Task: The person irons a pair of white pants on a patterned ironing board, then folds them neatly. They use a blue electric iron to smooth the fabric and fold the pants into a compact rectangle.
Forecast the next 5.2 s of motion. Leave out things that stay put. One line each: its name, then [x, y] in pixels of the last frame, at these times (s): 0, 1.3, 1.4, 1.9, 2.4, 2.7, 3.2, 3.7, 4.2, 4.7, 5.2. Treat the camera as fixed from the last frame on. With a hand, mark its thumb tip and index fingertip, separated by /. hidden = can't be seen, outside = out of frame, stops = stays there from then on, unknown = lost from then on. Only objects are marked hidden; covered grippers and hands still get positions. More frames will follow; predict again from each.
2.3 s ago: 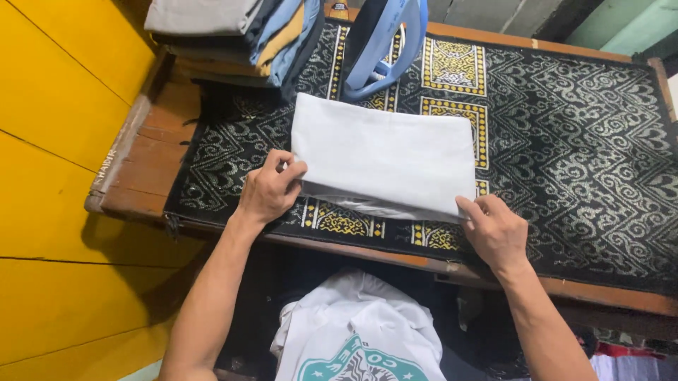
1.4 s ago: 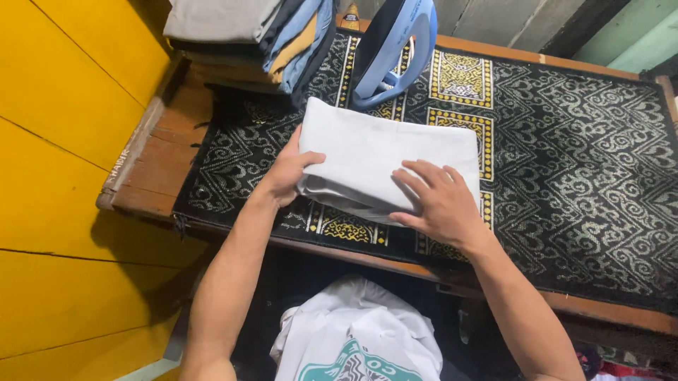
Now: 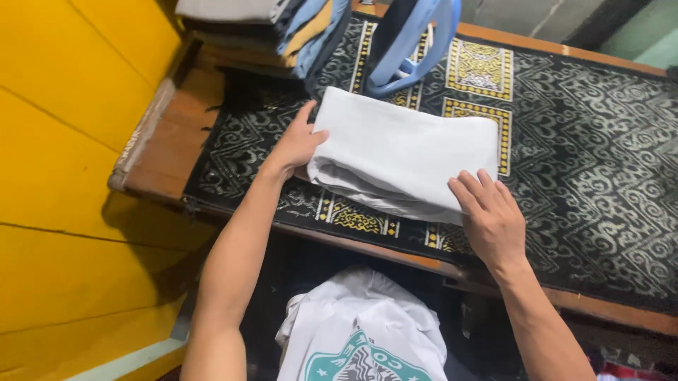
folded white pants: [404, 158] [393, 156] [393, 156] [389, 150] [389, 154] [390, 156] [394, 158] [393, 156] [399, 158] [394, 155] [387, 154]
left hand: [329, 134]/[317, 101] [358, 156]/[348, 124] [343, 159]/[338, 134] [308, 174]/[297, 165] [305, 177]/[301, 178] [312, 167]/[311, 164] [346, 173]/[355, 163] [327, 190]/[326, 163] [327, 169]/[319, 157] [306, 164]/[309, 154] [300, 189]/[315, 187]
right hand: [466, 205]/[451, 179] [452, 156]/[474, 132] [437, 166]/[456, 133] [395, 187]/[392, 173] [393, 180]/[396, 179] [396, 173]/[397, 180] [400, 176]/[399, 181] [369, 186]/[367, 171] [358, 170]/[360, 162] [346, 179]/[344, 169] [356, 184]/[349, 173]

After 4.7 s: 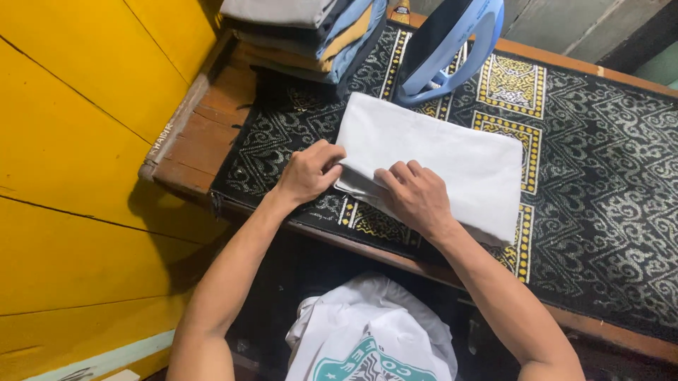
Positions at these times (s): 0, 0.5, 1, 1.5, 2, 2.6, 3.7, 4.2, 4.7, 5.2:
left hand: [340, 167]/[344, 157] [334, 191]/[349, 191] [351, 176]/[347, 170] [341, 172]/[347, 158] [350, 170]/[352, 158] [418, 170]/[411, 138] [429, 141]/[430, 113] [373, 117]/[383, 102] [378, 88]/[372, 93] [369, 94]/[362, 102]
right hand: [380, 186]/[380, 176] [391, 193]/[386, 181] [370, 191]/[377, 182] [368, 192]/[373, 189] [430, 212]/[427, 182] [440, 196]/[459, 167] [440, 155]/[454, 122] [450, 127]/[457, 93] [425, 102]/[427, 86] [480, 106]/[493, 127]

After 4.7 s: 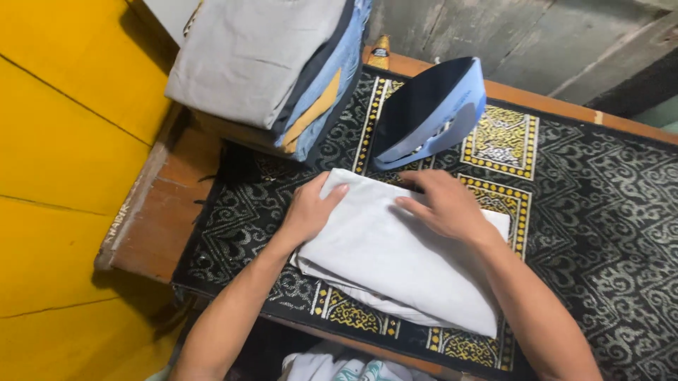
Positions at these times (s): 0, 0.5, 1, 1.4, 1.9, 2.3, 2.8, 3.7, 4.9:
left hand: [347, 187]/[342, 184] [339, 187]/[333, 191] [345, 188]/[337, 188] [347, 192]/[333, 184] [399, 240]/[411, 211] [391, 253]/[379, 204] [412, 258]/[420, 223] [392, 259]/[395, 222] [356, 243]/[355, 198]
right hand: [399, 202]/[402, 178] [459, 209]/[474, 226] [471, 215]/[475, 226] [470, 225]/[486, 218] [416, 259]/[428, 220] [436, 269]/[458, 230] [417, 259]/[438, 223] [421, 293]/[447, 257] [482, 221]/[506, 189]

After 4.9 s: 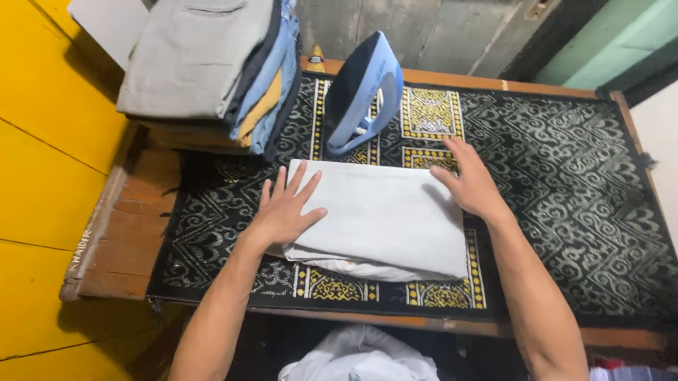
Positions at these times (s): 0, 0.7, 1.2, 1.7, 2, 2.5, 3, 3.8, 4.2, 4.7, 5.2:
blue electric iron: [364, 95] [404, 124] [438, 215] [328, 191] [339, 184] [438, 197] [472, 205] [456, 185] [470, 192] [436, 189] [452, 206]
left hand: [326, 211]/[318, 175] [321, 209]/[317, 172] [312, 242]/[314, 212] [313, 245]/[308, 224] [308, 244]/[305, 223] [339, 201]/[329, 183] [354, 206]/[339, 162] [353, 205]/[335, 166] [354, 207]/[334, 166] [353, 210]/[333, 166] [343, 199]/[334, 166]
right hand: [429, 168]/[442, 139] [421, 115]/[434, 108] [432, 203]/[462, 188] [335, 182]/[337, 165] [352, 172]/[350, 156] [442, 186]/[466, 175] [468, 191]/[505, 188] [451, 174]/[484, 172] [468, 180]/[500, 177] [430, 171]/[461, 180] [450, 180]/[480, 190]

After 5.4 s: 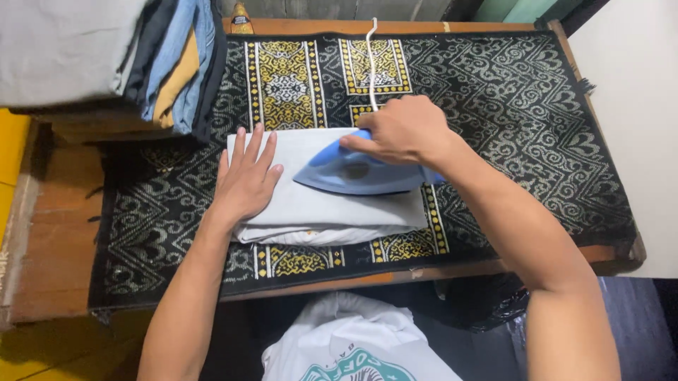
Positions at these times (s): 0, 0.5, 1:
blue electric iron: [363, 167] [439, 178] [383, 205]
left hand: [280, 167]/[273, 137] [292, 176]/[279, 144] [275, 232]/[275, 226]
right hand: [337, 136]/[380, 143] [429, 142]/[455, 153] [357, 173]/[384, 170]

